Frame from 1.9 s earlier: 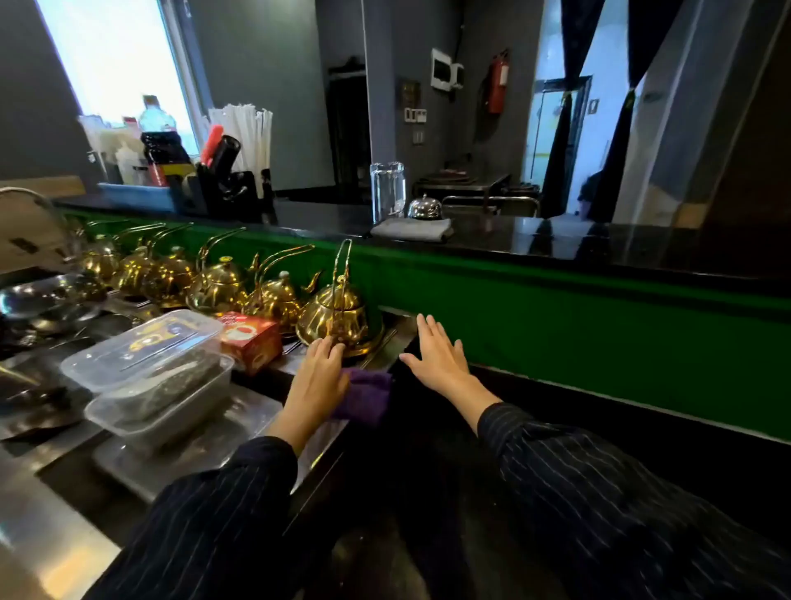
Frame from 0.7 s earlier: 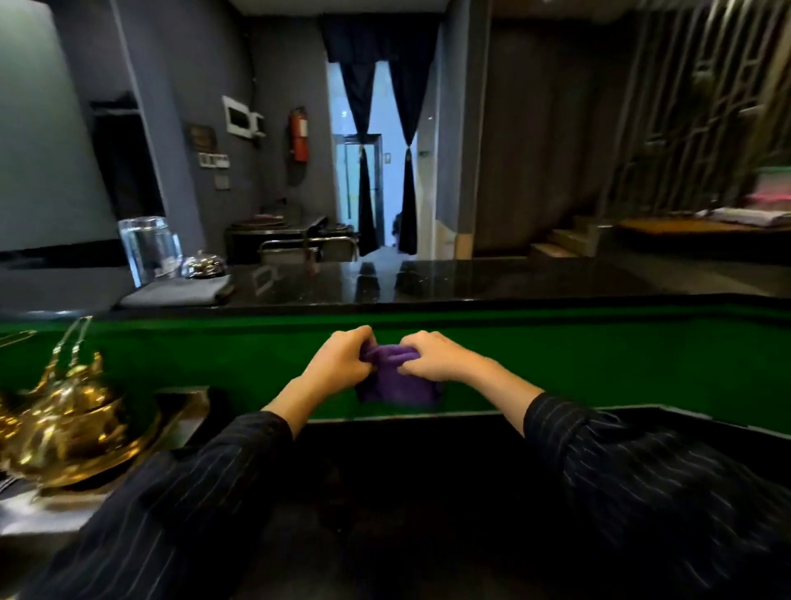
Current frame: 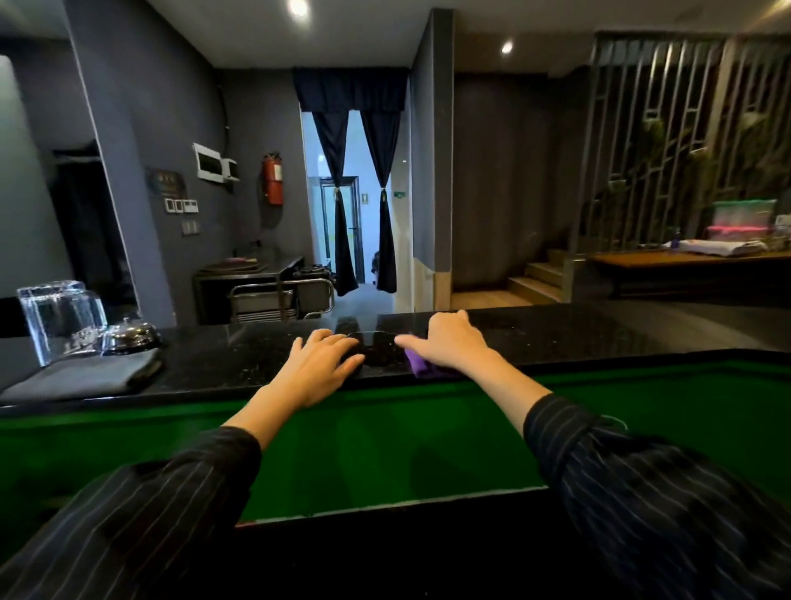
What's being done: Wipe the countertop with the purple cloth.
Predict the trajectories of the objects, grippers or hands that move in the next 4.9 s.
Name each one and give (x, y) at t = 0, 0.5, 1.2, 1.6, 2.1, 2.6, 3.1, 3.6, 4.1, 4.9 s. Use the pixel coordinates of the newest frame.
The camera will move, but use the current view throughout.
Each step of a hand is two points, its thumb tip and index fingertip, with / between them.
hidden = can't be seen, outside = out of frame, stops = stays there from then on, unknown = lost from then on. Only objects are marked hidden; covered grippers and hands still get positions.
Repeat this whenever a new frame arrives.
purple cloth: (423, 364) (416, 338) (387, 340) (308, 351) (300, 352) (379, 338) (289, 352) (280, 356) (267, 364) (250, 362)
left hand: (361, 355)/(357, 339) (331, 360)/(323, 341) (274, 359)/(284, 349) (262, 359)/(278, 350) (250, 358)/(268, 351) (226, 393)/(231, 371) (226, 391)/(226, 374) (224, 410)/(219, 379) (172, 434)/(196, 388) (182, 450)/(182, 375)
right hand: (398, 337)/(438, 350) (383, 331)/(398, 321) (374, 318)/(367, 325) (286, 348)/(286, 333) (285, 348)/(282, 335) (353, 333)/(356, 321) (277, 349)/(267, 345) (269, 352)/(261, 346) (250, 358)/(235, 352) (222, 362)/(218, 350)

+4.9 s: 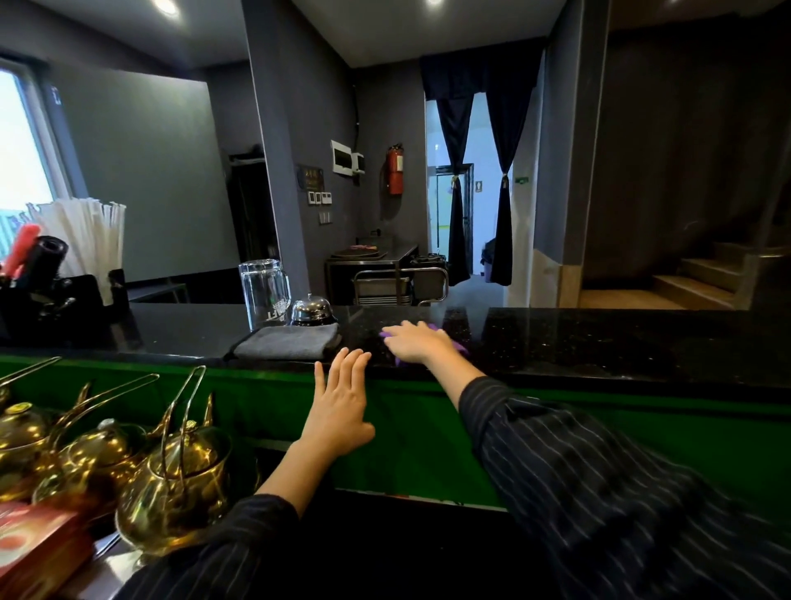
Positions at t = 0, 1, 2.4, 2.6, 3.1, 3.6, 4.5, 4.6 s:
purple cloth: (418, 344) (620, 358) (555, 325) (497, 319) (589, 321) (624, 331) (495, 317) (434, 316)
left hand: (365, 418)/(365, 349) (529, 377)/(507, 347) (558, 377)/(545, 338) (553, 377)/(537, 340) (564, 377)/(549, 338) (567, 377)/(546, 338) (426, 341)/(436, 329) (427, 342)/(437, 330)
right hand: (393, 341)/(386, 329) (567, 353)/(562, 341) (535, 319)/(544, 311) (464, 314)/(476, 310) (570, 311)/(564, 306) (572, 327)/(570, 317) (450, 311)/(459, 306) (412, 315)/(418, 308)

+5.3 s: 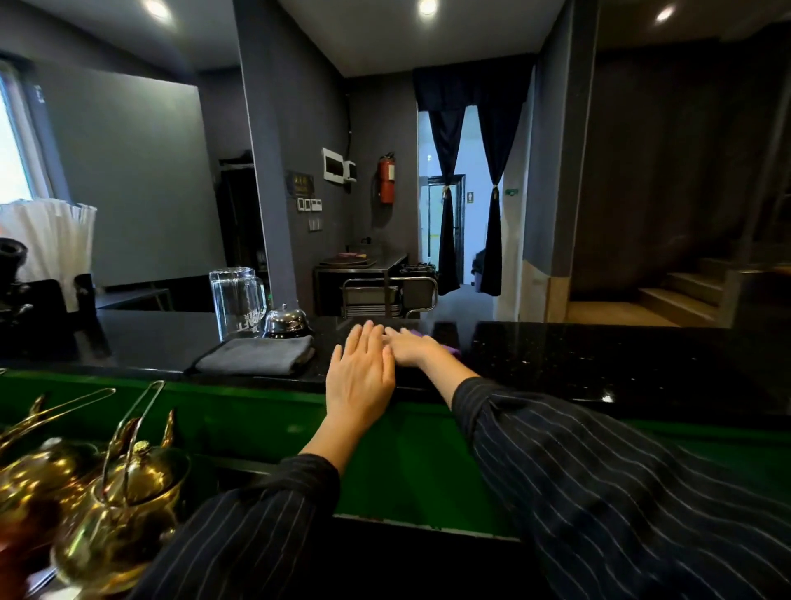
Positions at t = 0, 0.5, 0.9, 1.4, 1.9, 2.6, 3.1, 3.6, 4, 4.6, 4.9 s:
purple cloth: (420, 344) (528, 359) (395, 355) (622, 392) (723, 410) (600, 385) (679, 358) (709, 342) (589, 353) (646, 395) (545, 356)
left hand: (388, 347)/(380, 331) (372, 383)/(361, 358) (370, 384)/(347, 335) (482, 416)/(475, 368) (591, 402)/(569, 367) (561, 400)/(538, 340) (680, 361)/(651, 350) (714, 358)/(713, 341) (600, 354)/(581, 350) (670, 383)/(640, 359) (563, 356)/(542, 345)
right hand: (373, 350)/(373, 336) (477, 354)/(494, 342) (349, 358)/(345, 344) (572, 371)/(549, 358) (671, 375)/(647, 362) (626, 324)/(611, 331) (783, 367)/(753, 357) outside (777, 364)/(759, 367) (766, 355)/(762, 363) (628, 365)/(631, 358)

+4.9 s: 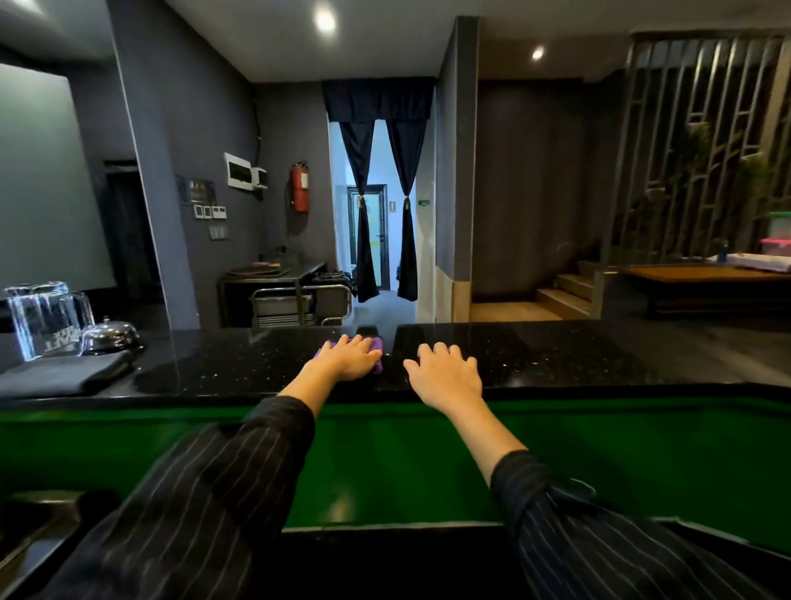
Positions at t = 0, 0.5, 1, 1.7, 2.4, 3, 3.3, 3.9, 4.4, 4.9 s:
purple cloth: (358, 355) (394, 339) (248, 373) (165, 372) (245, 357) (297, 332) (331, 343) (324, 356) (402, 386) (289, 425)
left hand: (373, 354)/(366, 345) (425, 350)/(422, 338) (279, 369)/(292, 356) (199, 367)/(198, 349) (260, 355)/(269, 343) (322, 343)/(323, 336) (363, 358)/(367, 336) (361, 351)/(365, 340) (425, 410)/(412, 370) (244, 449)/(264, 415)
right hand: (411, 358)/(425, 352) (420, 355)/(423, 357) (427, 354)/(428, 360) (312, 361)/(312, 350) (307, 361)/(319, 354) (313, 361)/(322, 354) (325, 372)/(337, 357) (431, 365)/(441, 355) (432, 387)/(402, 356) (337, 420)/(342, 422)

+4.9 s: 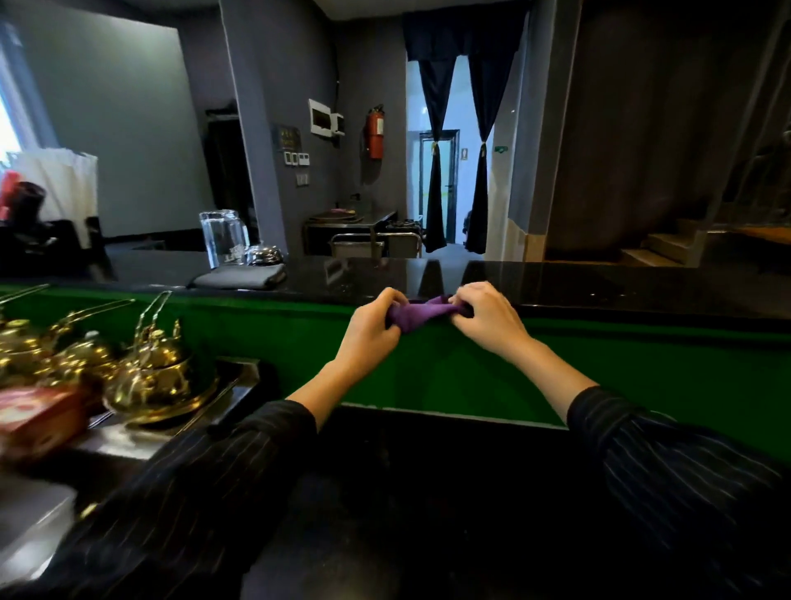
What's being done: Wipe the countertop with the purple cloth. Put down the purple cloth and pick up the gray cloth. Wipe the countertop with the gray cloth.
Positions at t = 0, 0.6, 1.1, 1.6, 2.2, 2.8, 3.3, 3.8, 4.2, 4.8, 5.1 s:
purple cloth: (423, 314) (197, 429) (156, 464) (151, 465) (151, 465) hidden hidden hidden hidden hidden hidden
gray cloth: (239, 276) (239, 276) (239, 276) (231, 275) (265, 287) (488, 268) (559, 275) (564, 290) (533, 269) (518, 273) (476, 273)
left hand: (391, 328)/(403, 307) (176, 436)/(175, 426) (109, 455)/(102, 431) (209, 293)/(211, 269) (223, 294)/(233, 286) (442, 284)/(440, 273) (519, 287)/(513, 273) (510, 286)/(513, 283) (507, 285)/(514, 279) (527, 307)/(512, 279) (527, 303)/(511, 282)
right hand: (455, 316)/(459, 318) (223, 401)/(228, 400) (192, 447)/(189, 435) (223, 287)/(224, 255) (285, 290)/(265, 280) (491, 252)/(507, 256) (556, 277)/(557, 274) (541, 282)/(542, 274) (513, 266)/(524, 257) (492, 273)/(509, 274) (470, 271)/(468, 267)

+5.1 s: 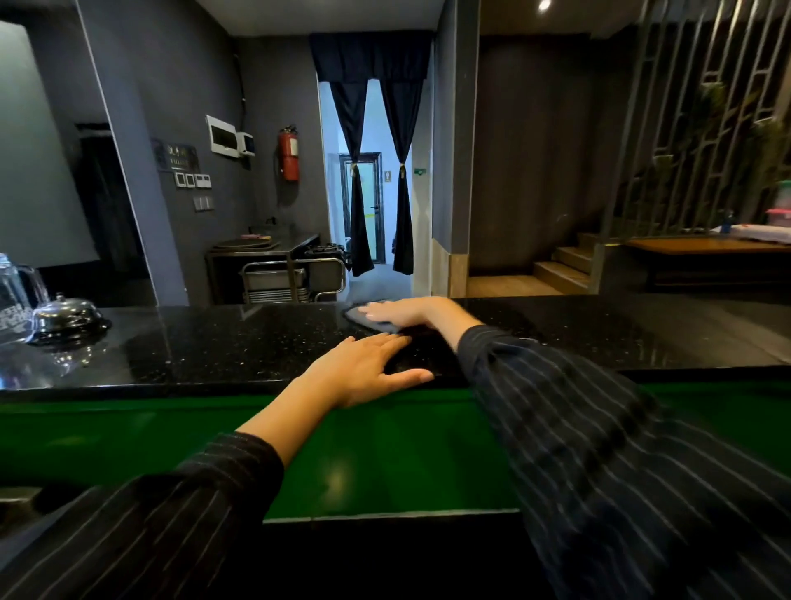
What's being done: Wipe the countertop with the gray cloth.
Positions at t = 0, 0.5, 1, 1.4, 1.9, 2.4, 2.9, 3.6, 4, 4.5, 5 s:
gray cloth: (377, 318) (431, 318) (526, 336) (282, 341) (438, 339) (362, 337) (343, 311) (295, 330) (175, 339) (316, 341) (121, 364)
left hand: (429, 374)/(412, 335) (432, 374)/(412, 330) (250, 389)/(251, 338) (255, 388)/(234, 325) (249, 388)/(240, 341) (166, 397)/(198, 345) (178, 394)/(200, 337) (68, 415)/(78, 371) (56, 430)/(72, 354) (38, 434)/(57, 358) (30, 434)/(47, 347)
right hand: (362, 322)/(364, 313) (403, 320)/(403, 307) (479, 334)/(503, 320) (224, 345)/(244, 333) (385, 340)/(417, 324) (327, 333)/(337, 321) (303, 306)/(333, 300) (258, 325)/(274, 315) (120, 342)/(143, 326) (269, 339)/(294, 321) (57, 364)/(79, 346)

